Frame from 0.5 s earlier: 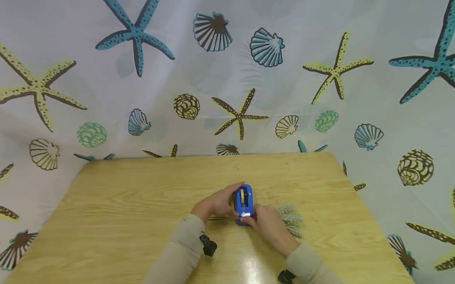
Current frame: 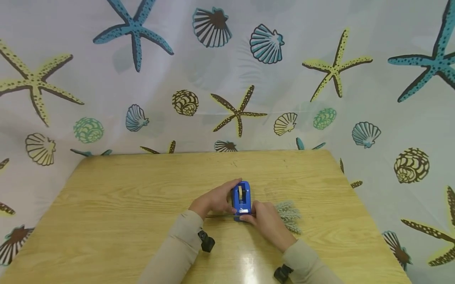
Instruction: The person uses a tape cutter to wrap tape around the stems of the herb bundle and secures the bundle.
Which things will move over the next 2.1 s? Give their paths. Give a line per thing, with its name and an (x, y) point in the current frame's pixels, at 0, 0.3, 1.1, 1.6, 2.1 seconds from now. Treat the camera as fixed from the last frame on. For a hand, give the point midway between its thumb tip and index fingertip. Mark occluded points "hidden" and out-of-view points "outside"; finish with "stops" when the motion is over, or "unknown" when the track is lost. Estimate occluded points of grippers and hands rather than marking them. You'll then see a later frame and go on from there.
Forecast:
gray-green herb bundle: (279, 216) (280, 218) (281, 223) (282, 222) (282, 227)
left hand: (227, 189) (223, 192) (223, 217) (222, 219) (223, 222)
right hand: (232, 208) (231, 209) (230, 217) (230, 218) (229, 222)

